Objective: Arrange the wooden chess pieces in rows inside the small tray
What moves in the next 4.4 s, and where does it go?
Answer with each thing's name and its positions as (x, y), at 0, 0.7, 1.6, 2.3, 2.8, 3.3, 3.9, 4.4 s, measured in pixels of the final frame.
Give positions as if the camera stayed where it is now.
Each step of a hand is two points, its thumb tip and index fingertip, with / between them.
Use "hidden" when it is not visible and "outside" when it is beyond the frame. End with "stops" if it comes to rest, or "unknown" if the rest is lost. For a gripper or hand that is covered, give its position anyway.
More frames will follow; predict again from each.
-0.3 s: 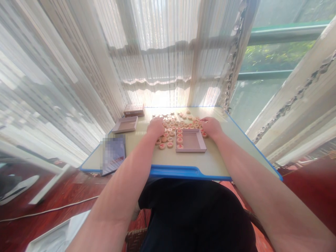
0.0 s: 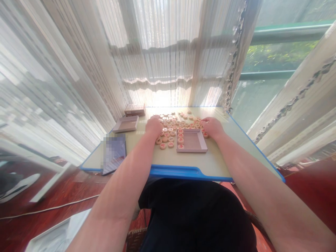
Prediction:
left hand: (158, 124)/(160, 117) (158, 127)/(159, 122) (161, 125)/(162, 122) (175, 123)/(168, 121) (165, 120)/(161, 124) (161, 124)/(162, 121) (165, 119)/(169, 117) (176, 121)/(176, 122)
right hand: (202, 123)/(201, 123) (203, 123)/(201, 123) (202, 123)/(201, 124) (202, 124)/(200, 124) (203, 124)/(201, 124) (202, 122)/(200, 122) (195, 125)/(193, 123) (189, 130)/(188, 127)

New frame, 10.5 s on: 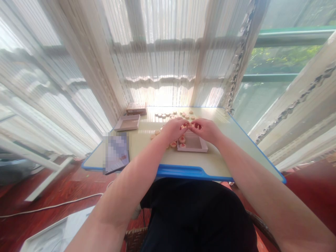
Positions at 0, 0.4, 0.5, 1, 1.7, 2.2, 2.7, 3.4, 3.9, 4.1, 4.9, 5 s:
round wooden chess piece: (190, 126) (192, 129) (190, 132) (188, 137) (183, 143) stops
left hand: (187, 128)/(189, 125) (182, 126)/(187, 120) (176, 124)/(184, 118) (174, 126)/(181, 124) (175, 128)/(181, 129) stops
right hand: (189, 128)/(190, 127) (191, 131)/(191, 128) (190, 134)/(191, 133) (189, 138)/(190, 138) (185, 144)/(185, 142) (184, 146)/(183, 144) (183, 143)/(182, 141) (184, 139)/(180, 139) (185, 139)/(180, 139) (186, 137)/(181, 136) (185, 144)/(181, 143) (185, 144)/(182, 144)

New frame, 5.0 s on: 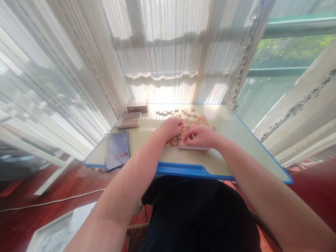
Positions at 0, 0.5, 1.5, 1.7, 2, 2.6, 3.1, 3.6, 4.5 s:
left hand: (178, 126)/(183, 127) (178, 125)/(182, 127) (175, 125)/(175, 122) (171, 125)/(173, 120) (163, 120)/(167, 117) (165, 119)/(170, 116) (166, 115)/(170, 117) (169, 116)/(173, 119) (169, 117)/(173, 120)
right hand: (186, 142)/(183, 142) (194, 130)/(190, 131) (201, 123)/(197, 125) (206, 122)/(203, 120) (209, 121)/(207, 121) (208, 122)/(206, 121) (214, 121)/(209, 120) stops

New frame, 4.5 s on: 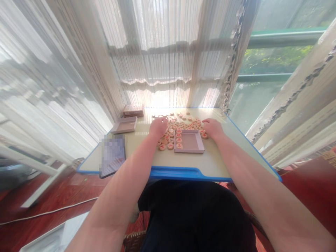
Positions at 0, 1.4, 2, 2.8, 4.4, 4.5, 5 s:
round wooden chess piece: (170, 146) (170, 146) (170, 146) (170, 146) (170, 132) stops
left hand: (165, 120)/(168, 124) (167, 114)/(169, 123) (158, 107)/(167, 118) (163, 113)/(167, 118) (170, 132)/(174, 125) (170, 131)/(174, 127) (171, 133)/(170, 131)
right hand: (206, 124)/(201, 123) (205, 127)/(200, 127) (201, 122)/(197, 123) (196, 123)/(195, 123) (195, 126)/(194, 128) stops

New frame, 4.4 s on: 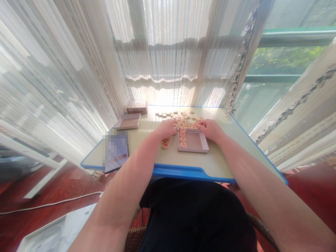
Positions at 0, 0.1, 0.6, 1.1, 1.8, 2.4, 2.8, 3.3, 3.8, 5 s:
round wooden chess piece: (174, 131) (174, 130) (174, 131) (174, 130) (175, 127) (175, 128) (177, 122) (187, 123) (190, 125) (192, 131)
left hand: (173, 130)/(177, 123) (173, 130)/(177, 126) (174, 132)/(173, 129) (174, 131)/(173, 129) (176, 128)/(177, 127) (175, 129)/(175, 127) (177, 124)/(179, 118) (186, 126)/(187, 121) (189, 129)/(190, 125) (182, 123)/(183, 125)
right hand: (199, 125)/(197, 128) (199, 125)/(197, 128) (198, 125)/(197, 128) (198, 126)/(197, 128) (198, 126)/(197, 128) (198, 126)/(197, 128) (198, 126)/(196, 127) (191, 126)/(189, 124) (190, 125)/(191, 125) (192, 131)/(192, 131)

